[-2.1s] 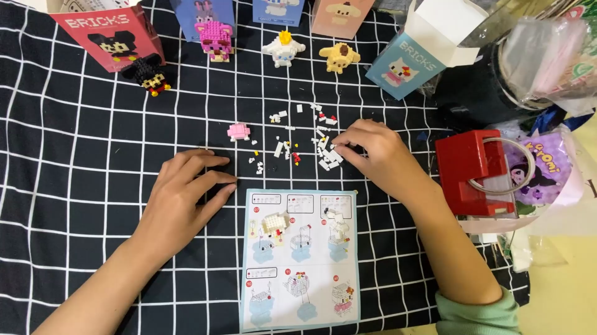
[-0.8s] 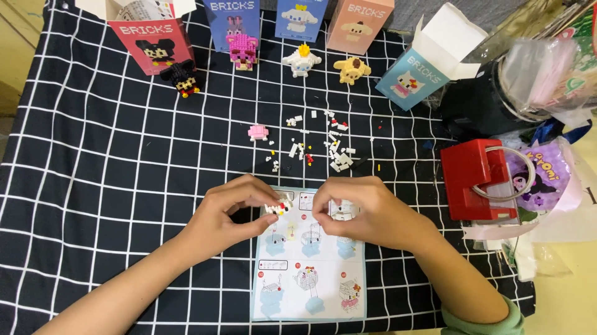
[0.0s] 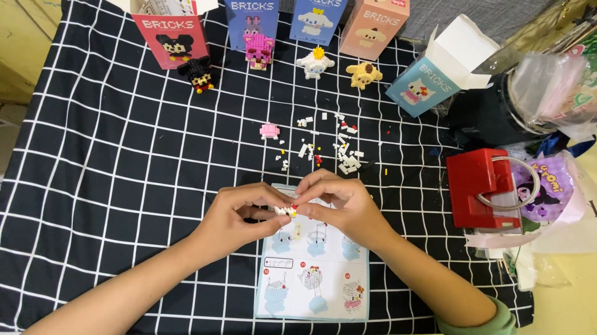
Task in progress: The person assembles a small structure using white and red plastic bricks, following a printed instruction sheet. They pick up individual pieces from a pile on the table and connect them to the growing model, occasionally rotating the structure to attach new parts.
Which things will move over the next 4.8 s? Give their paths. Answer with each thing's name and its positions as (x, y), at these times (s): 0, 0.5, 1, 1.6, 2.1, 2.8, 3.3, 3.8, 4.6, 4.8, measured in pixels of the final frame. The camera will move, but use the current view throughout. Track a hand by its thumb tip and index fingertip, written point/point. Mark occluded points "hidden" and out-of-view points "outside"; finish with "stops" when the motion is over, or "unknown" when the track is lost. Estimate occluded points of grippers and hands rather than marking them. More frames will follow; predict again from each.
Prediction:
white and red brick model: (287, 210) (287, 212) (289, 213) (289, 216) (288, 215) (287, 211) (287, 211) (285, 219) stops
left hand: (291, 221)/(293, 209) (292, 223)/(294, 210) (289, 219)/(294, 208) (292, 224)/(295, 212) (293, 225)/(296, 211) (291, 220)/(293, 208) (291, 223)/(291, 209) (290, 227)/(293, 217) stops
right hand: (297, 210)/(294, 204) (300, 217)/(295, 207) (305, 220)/(296, 209) (303, 219)/(301, 216) (305, 217)/(301, 215) (305, 215)/(301, 213) (305, 213)/(300, 213) (300, 227)/(299, 220) (298, 234)/(295, 232) (296, 229)/(293, 224)

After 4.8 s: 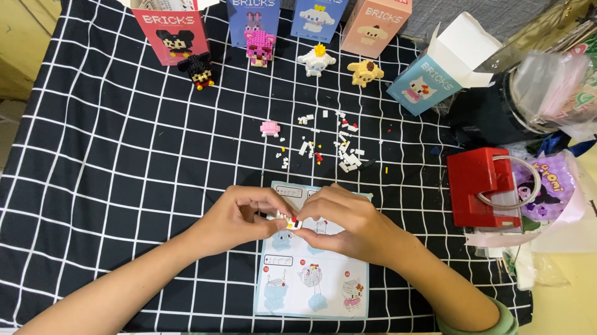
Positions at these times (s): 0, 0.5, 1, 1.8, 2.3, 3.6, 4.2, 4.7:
white and red brick model: (288, 221) (287, 227) (287, 227) (284, 199) (287, 210) (285, 205) (286, 221) (288, 221)
left hand: (287, 225)/(293, 219) (289, 232)/(294, 226) (289, 232)/(295, 225) (284, 213)/(286, 196) (285, 229)/(285, 212) (283, 224)/(280, 207) (296, 239)/(291, 221) (290, 233)/(284, 220)
right hand: (296, 227)/(294, 222) (296, 236)/(295, 232) (296, 237)/(292, 234) (349, 213)/(347, 215) (327, 210)/(333, 213) (310, 213)/(307, 216) (298, 225)/(295, 227) (305, 226)/(288, 210)

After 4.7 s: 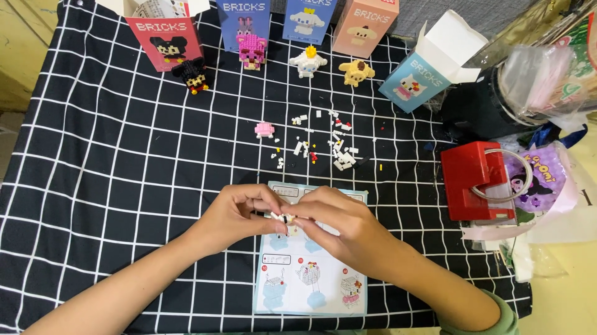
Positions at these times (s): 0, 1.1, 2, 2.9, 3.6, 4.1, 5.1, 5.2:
white and red brick model: (283, 219) (282, 223) (283, 227) (283, 228) (290, 240) (290, 240) (286, 218) (282, 205)
left hand: (285, 231)/(279, 218) (287, 241)/(281, 228) (287, 243)/(282, 230) (286, 242)/(281, 230) (286, 251)/(284, 237) (284, 252)/(284, 236) (283, 233)/(291, 209) (278, 220)/(286, 200)
right hand: (299, 223)/(281, 208) (291, 235)/(292, 232) (292, 238)/(291, 233) (294, 238)/(292, 231) (287, 249)/(291, 241) (286, 249)/(290, 241) (319, 237)/(311, 204) (342, 226)/(333, 196)

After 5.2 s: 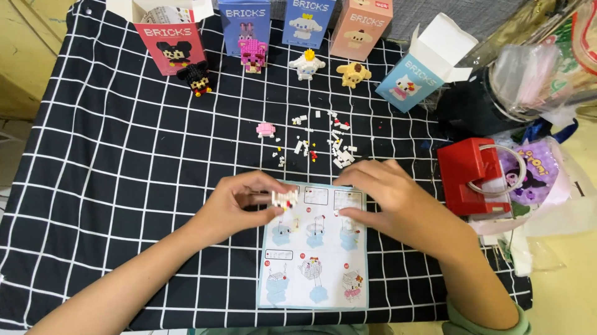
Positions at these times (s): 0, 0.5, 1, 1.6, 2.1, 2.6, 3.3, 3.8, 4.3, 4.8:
printed instruction sheet: (312, 245) (317, 246) (314, 241) (311, 230) stops
left hand: (281, 213)/(288, 194) (284, 218)/(289, 206) (282, 219)/(286, 209) (283, 214)/(287, 206) (281, 211)/(285, 203) (282, 211)/(287, 195) (281, 210)/(288, 194) (281, 209)/(287, 192) (281, 210)/(286, 192) (278, 209)/(282, 191)
right hand: (343, 218)/(334, 189) (357, 274)/(348, 261) (348, 288)/(336, 254) (362, 223)/(350, 209) (345, 215)/(334, 206) (347, 212)/(340, 209) (347, 213)/(346, 211) (349, 218)/(343, 211) stops

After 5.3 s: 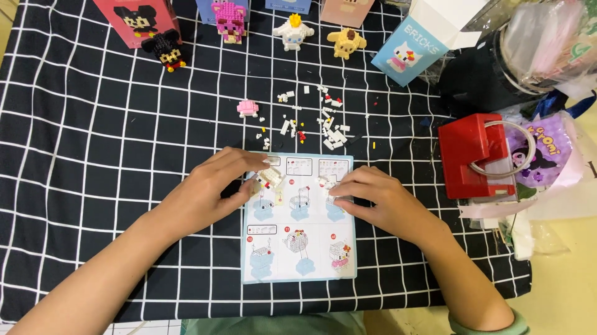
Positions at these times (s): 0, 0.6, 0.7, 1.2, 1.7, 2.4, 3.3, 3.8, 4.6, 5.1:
white and red brick model: (268, 180) (270, 182) (271, 183) (276, 184) (276, 194) stops
left hand: (257, 184)/(270, 171) (268, 194)/(273, 172) (268, 193)/(273, 174) (277, 208)/(277, 170) (273, 204)/(285, 180) (270, 206)/(283, 178) (270, 205)/(283, 179) (272, 203)/(284, 181) (278, 205)/(284, 184) (279, 205)/(284, 185)
right hand: (338, 203)/(332, 199) (334, 210)/(333, 212) (332, 211)/(331, 214) (326, 214)/(316, 213) (317, 214)/(310, 214) (295, 202)/(285, 201) (288, 199)/(282, 201) (288, 199)/(283, 203) stops

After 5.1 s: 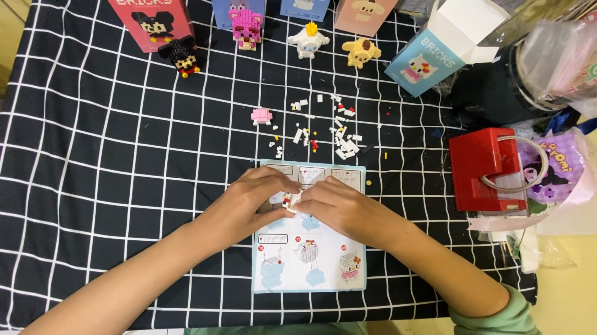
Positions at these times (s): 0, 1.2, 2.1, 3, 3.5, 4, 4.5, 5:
white and red brick model: (291, 201) (304, 212) (303, 210) (304, 222) (303, 227) (305, 233) (306, 235) (308, 241)
left hand: (293, 215)/(298, 195) (297, 214)/(304, 193) (302, 222)/(305, 198) (303, 236)/(306, 215) (305, 240)/(307, 221) (305, 250)/(309, 226) (305, 252)/(309, 228) (308, 258)/(312, 232)
right hand: (304, 211)/(300, 214) (308, 220)/(298, 210) (313, 218)/(304, 207) (317, 227)/(309, 219) (320, 231)/(310, 226) (322, 236)/(312, 233) (321, 238)/(313, 235) (322, 244)/(314, 243)

